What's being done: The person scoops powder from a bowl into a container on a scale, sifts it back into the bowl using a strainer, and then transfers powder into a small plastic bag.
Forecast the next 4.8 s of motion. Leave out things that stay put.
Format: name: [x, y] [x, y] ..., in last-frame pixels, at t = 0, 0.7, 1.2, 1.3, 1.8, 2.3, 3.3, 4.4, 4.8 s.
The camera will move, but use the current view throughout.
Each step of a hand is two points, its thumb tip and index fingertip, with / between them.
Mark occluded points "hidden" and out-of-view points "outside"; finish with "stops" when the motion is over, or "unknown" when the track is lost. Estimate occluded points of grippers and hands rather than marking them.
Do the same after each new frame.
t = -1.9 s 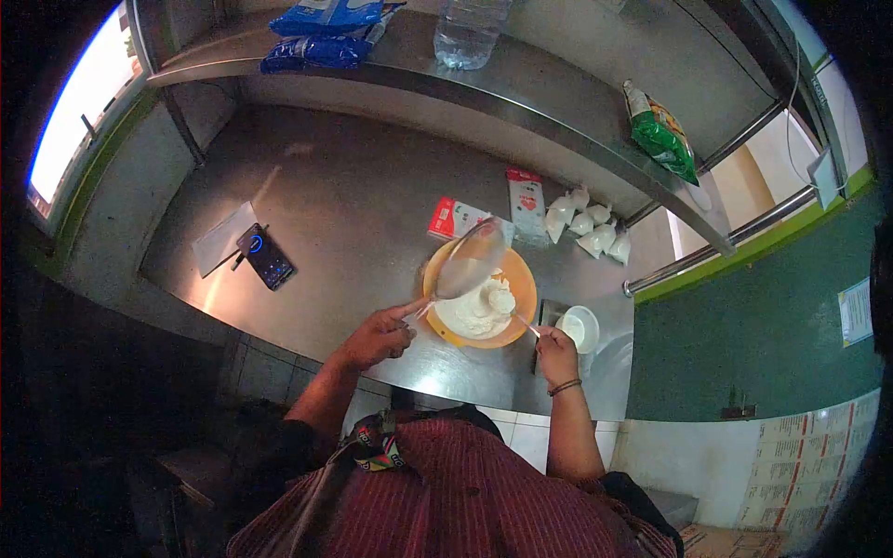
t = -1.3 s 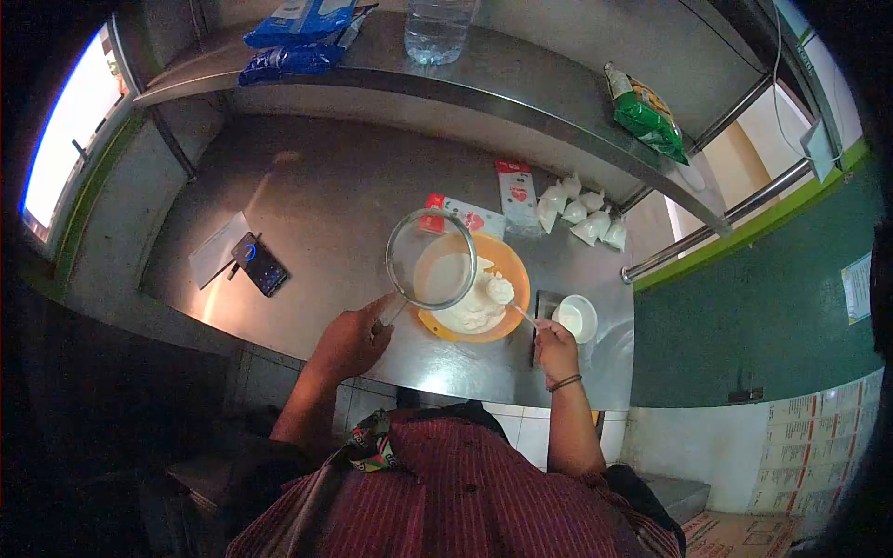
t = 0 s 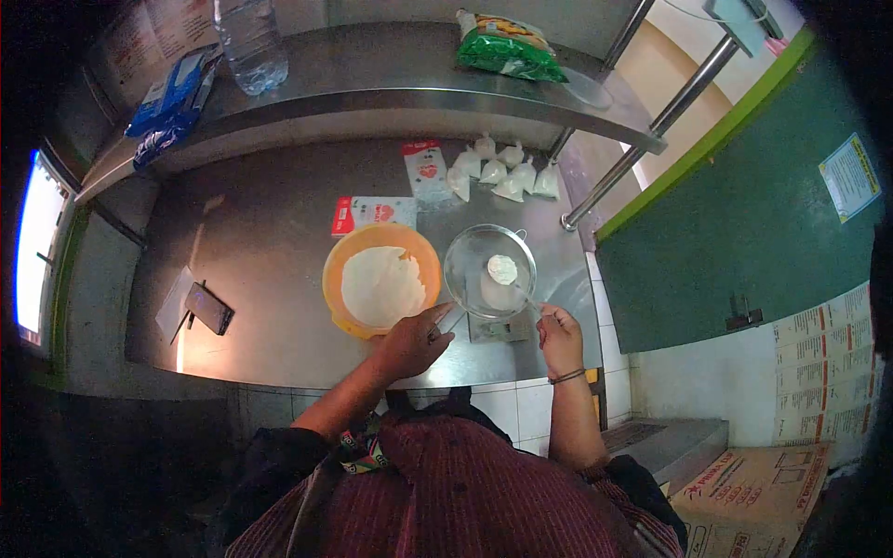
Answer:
metal mesh strainer: [488, 273] [511, 275] stops
metal spoon: [518, 286] [532, 288] [539, 289] [540, 288] [537, 291] [535, 294] [535, 291] [532, 304] [535, 287]
left hand: [449, 335]/[448, 301] [486, 340]/[478, 307] stops
right hand: [544, 305]/[535, 304] [560, 298]/[551, 296] [564, 303]/[558, 293] [564, 302]/[559, 292] [562, 315]/[554, 305] [560, 318]/[555, 303] [560, 312]/[553, 301] [557, 324]/[550, 312] [559, 311]/[554, 298]

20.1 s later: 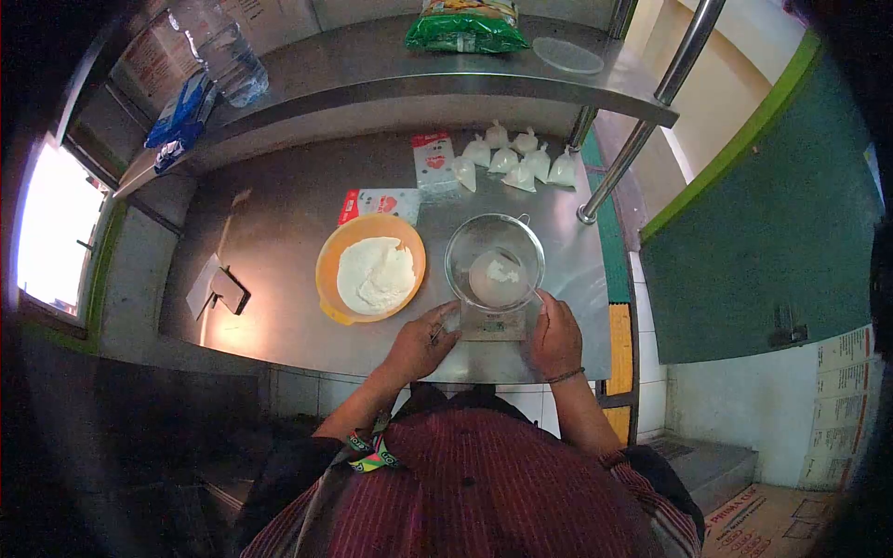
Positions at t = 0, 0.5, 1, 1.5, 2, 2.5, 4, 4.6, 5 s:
metal mesh strainer: [494, 265] [490, 265] [488, 264] [488, 261] [492, 264] [456, 252] [319, 246] stops
metal spoon: [525, 275] [522, 277] [512, 287] [521, 278] [524, 278] [534, 246] [392, 272] [387, 270] [381, 272]
left hand: [457, 332]/[454, 299] [454, 334]/[450, 301] [455, 332]/[451, 301] [455, 333]/[451, 301] [457, 333]/[454, 299] [427, 330]/[418, 291] [296, 311]/[316, 290] [295, 302]/[318, 289] [294, 301]/[316, 288]
right hand: [544, 305]/[539, 290] [543, 305]/[539, 291] [534, 314]/[534, 299] [538, 312]/[537, 295] [543, 312]/[541, 295] [557, 295]/[555, 277] [415, 318]/[420, 299] [408, 311]/[416, 293] [401, 313]/[409, 295]

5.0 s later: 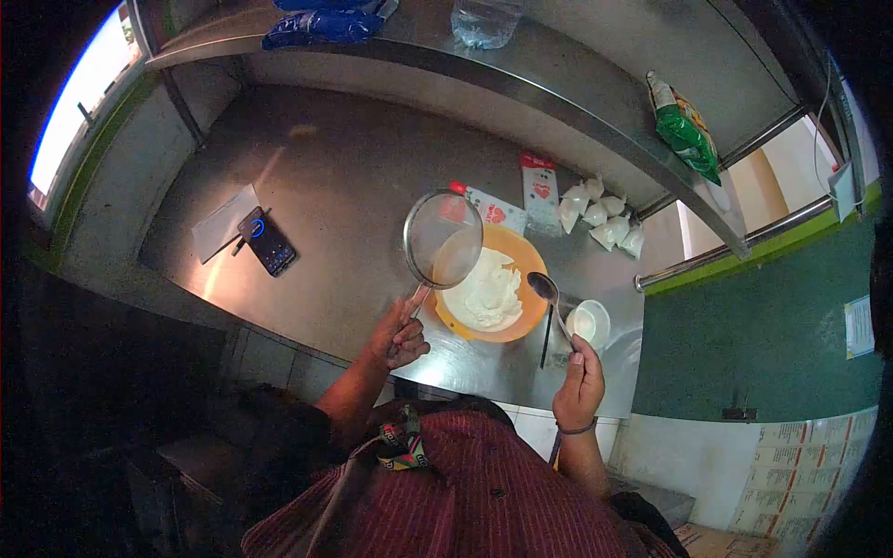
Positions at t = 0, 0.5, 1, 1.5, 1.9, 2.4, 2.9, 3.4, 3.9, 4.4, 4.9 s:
metal mesh strainer: [442, 241] [430, 238] [441, 239] [438, 239] [451, 244] [491, 277] [490, 269] [475, 241] [479, 255] stops
metal spoon: [554, 306] [548, 316] [508, 277] [505, 280] [524, 286] [550, 306] [539, 308] [528, 296] [521, 307] [506, 318] [510, 318]
left hand: [395, 293]/[425, 285] [399, 298]/[419, 282] [406, 295]/[428, 279] [403, 294]/[426, 278] [413, 302]/[433, 285] [445, 343]/[451, 296] [441, 338]/[447, 290] [432, 315]/[431, 266] [437, 325]/[437, 280] stops
right hand: [577, 352]/[576, 334] [571, 359]/[567, 343] [525, 320]/[525, 300] [526, 322]/[524, 304] [538, 327]/[536, 309] [559, 337]/[556, 323] [553, 335]/[552, 321] [544, 310]/[543, 299] [543, 317]/[541, 315] [527, 324]/[525, 320] [539, 324]/[533, 323]

